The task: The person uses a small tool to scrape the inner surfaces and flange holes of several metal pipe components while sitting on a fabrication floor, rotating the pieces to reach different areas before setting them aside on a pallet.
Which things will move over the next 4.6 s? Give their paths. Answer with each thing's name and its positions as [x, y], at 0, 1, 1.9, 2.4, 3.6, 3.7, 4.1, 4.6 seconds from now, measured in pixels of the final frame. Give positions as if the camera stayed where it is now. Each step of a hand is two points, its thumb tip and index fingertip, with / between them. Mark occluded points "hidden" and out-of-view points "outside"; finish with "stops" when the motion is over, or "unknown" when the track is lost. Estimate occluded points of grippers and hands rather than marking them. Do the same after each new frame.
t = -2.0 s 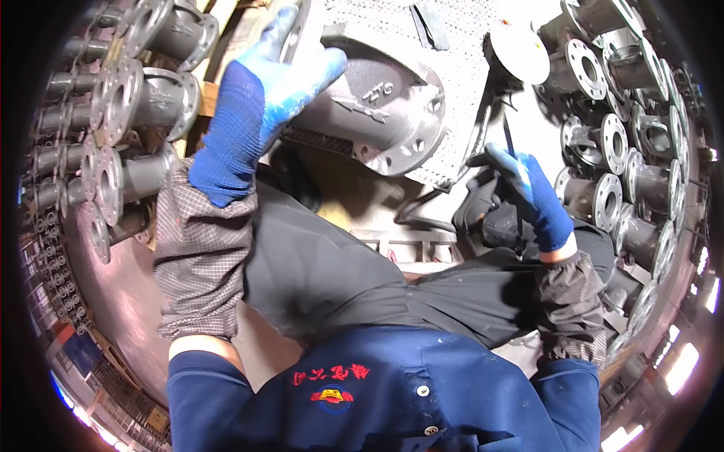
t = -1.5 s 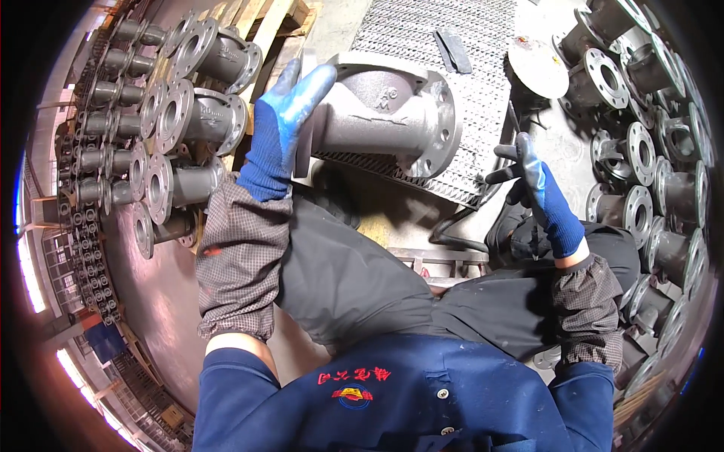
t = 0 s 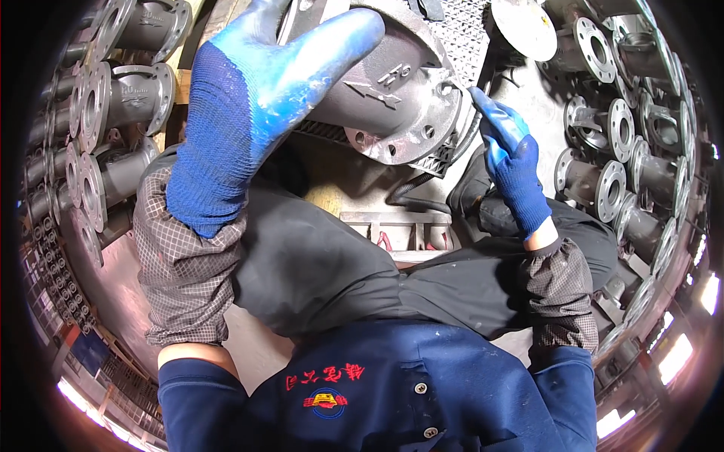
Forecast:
thin metal scraping tool: [489, 133] [483, 116] [490, 125] [557, 124] [546, 130] [543, 129] [557, 94] [546, 84]
left hand: [361, 30]/outside [376, 40]/outside [368, 43]/outside [379, 36]/outside [356, 40]/outside [360, 41]/outside [325, 30]/outside [316, 34]/outside
right hand: [491, 130]/[475, 97] [487, 126]/[480, 94] [499, 140]/[482, 111] [522, 96]/[495, 84] [524, 113]/[493, 96] [530, 120]/[499, 92] [558, 97]/[550, 80] [547, 90]/[544, 74]

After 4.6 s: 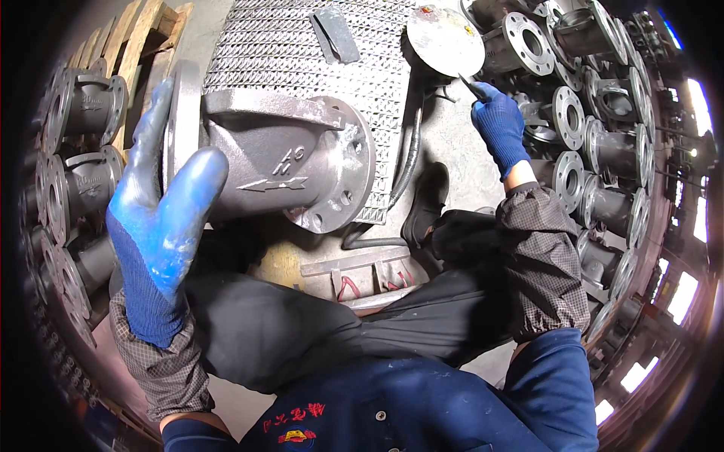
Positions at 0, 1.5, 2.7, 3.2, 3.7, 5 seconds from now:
gray flanged metal pipe casting: [271, 156] [240, 194] [237, 187] [263, 167] [264, 168] [244, 149]
thin metal scraping tool: [480, 95] [471, 117] [419, 177] [427, 183] [403, 164] [472, 157]
left hand: [204, 150]/[166, 85] [261, 152]/[169, 75] [182, 141]/[149, 106] [210, 134]/[182, 85] [217, 139]/[181, 78] [154, 120]/[161, 74]
right hand: [481, 101]/[476, 84] [437, 128]/[427, 129] [420, 183]/[393, 149] [421, 185]/[406, 151] [362, 155]/[395, 134] [444, 141]/[413, 138]

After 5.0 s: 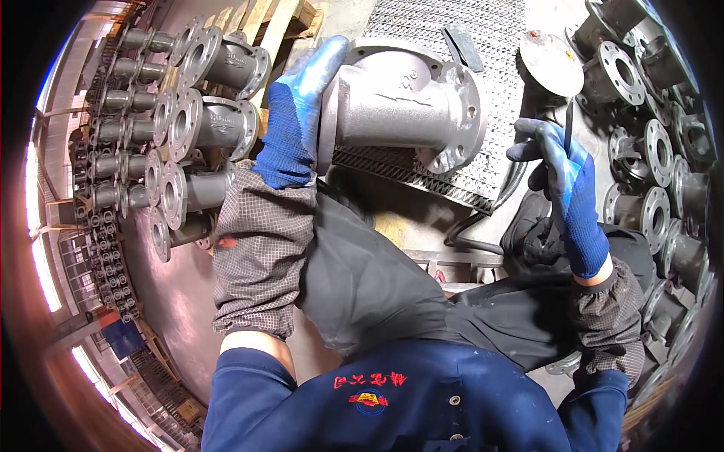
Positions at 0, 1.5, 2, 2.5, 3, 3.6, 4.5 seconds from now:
gray flanged metal pipe casting: [398, 107] [386, 117] [398, 133] [436, 121] [446, 115] [445, 117] [394, 126]
thin metal scraping tool: [567, 147] [476, 89] [479, 75] [540, 81] [538, 81] [546, 112] [476, 63]
left hand: [333, 67]/[340, 39] [318, 73]/[340, 60] [287, 62]/[310, 61] [362, 62]/[392, 57] [374, 85]/[396, 82] [399, 132]/[387, 86] [322, 98]/[353, 90]
right hand: [546, 129]/[523, 129] [446, 91]/[429, 83] [446, 76]/[432, 55] [502, 73]/[500, 57] [513, 80]/[501, 64] [523, 103]/[515, 89] [441, 64]/[434, 61]

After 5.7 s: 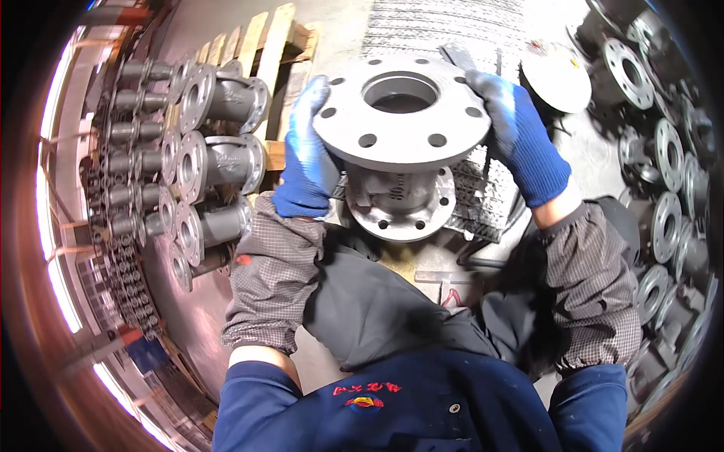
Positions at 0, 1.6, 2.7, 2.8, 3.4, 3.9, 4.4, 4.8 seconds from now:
gray flanged metal pipe casting: [400, 147] [151, 96] [168, 73] [165, 76] [156, 79] [148, 82] stops
gray flanged metal pipe casting: hidden hidden hidden hidden [610, 331] [610, 331] [596, 299] [596, 283]
thin metal scraping tool: [498, 119] [198, 56] [422, 142] [424, 146] [500, 340] [548, 339] [575, 336] [588, 334]
left hand: [318, 87]/[349, 77] [111, 113]/[117, 99] [131, 53]/[132, 48] [137, 45]/[137, 40] [562, 428]/[647, 316] [655, 298]/[663, 289] [611, 280]/[599, 280] [610, 252]/[602, 250]
right hand: [475, 85]/[465, 84] [146, 42]/[153, 40] [390, 116]/[392, 134] [396, 122]/[396, 142] [522, 315]/[483, 294] [617, 349]/[616, 340] [610, 312]/[604, 311] [621, 301]/[614, 294]

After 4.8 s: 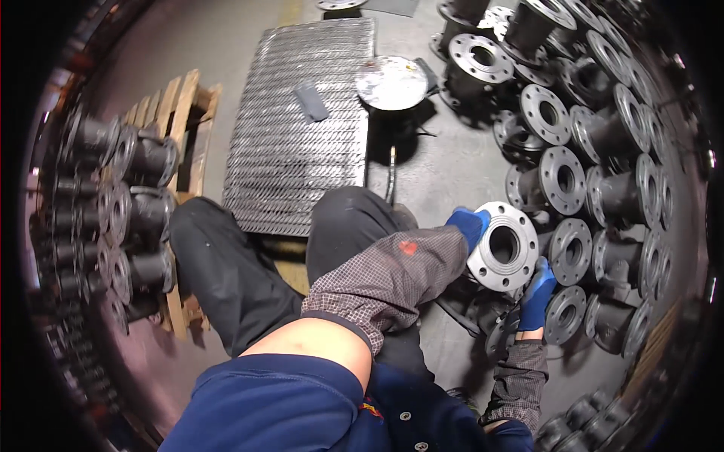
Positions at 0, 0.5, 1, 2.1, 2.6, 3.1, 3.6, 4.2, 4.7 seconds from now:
gray flanged metal pipe casting: [498, 249] [443, 154] [260, 132] [236, 158] [234, 179] [234, 179] [234, 179] [234, 179] [317, 188]
thin metal scraping tool: [518, 303] [491, 227] [332, 99] [336, 89] [359, 113] [370, 115] [382, 110] [358, 135] [421, 141]
left hand: [499, 213]/[494, 217] [397, 95]/[402, 106] [220, 124]/[214, 110] [193, 157]/[216, 168] [176, 185]/[198, 186] [180, 221]/[179, 197] [197, 216]/[199, 190] [208, 156]/[208, 133] [293, 162]/[290, 144]
right hand: [541, 258]/[531, 255] [519, 166]/[507, 166] [314, 100]/[311, 112] [321, 51]/[311, 79] [323, 60]/[320, 100] [349, 96]/[341, 128] [359, 100]/[350, 128] [333, 116]/[329, 144] [401, 149]/[398, 153]

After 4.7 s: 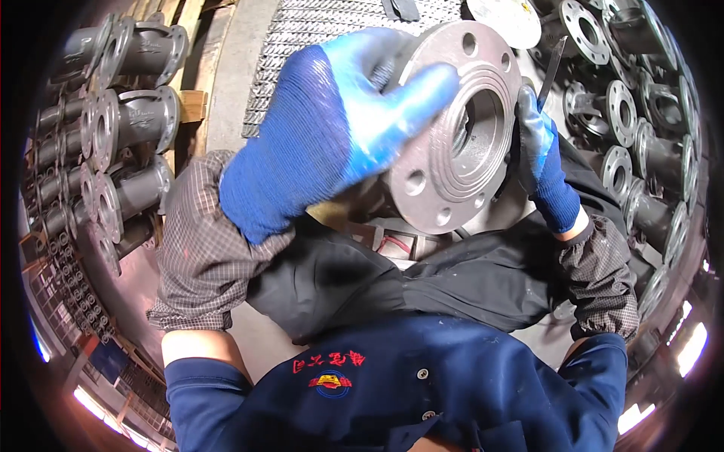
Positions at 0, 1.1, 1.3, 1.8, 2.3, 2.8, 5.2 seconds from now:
gray flanged metal pipe casting: [447, 127] [441, 107] [432, 104] [430, 99] [439, 102] [440, 138] [474, 135]
thin metal scraping tool: [541, 102] [537, 78] [533, 76] [531, 70] [538, 74] [580, 158] [587, 161]
left hand: [457, 90]/[423, 51] [411, 62]/[388, 34] [402, 58]/[384, 38] [394, 51]/[370, 27] [425, 59]/[403, 33] [499, 70]/[458, 36] [513, 85]/[480, 51]
right hand: [520, 101]/[503, 98] [535, 87]/[530, 79] [535, 85]/[532, 73] [537, 80]/[528, 66] [547, 89]/[531, 70] [578, 164]/[556, 141] [555, 148]/[544, 147]

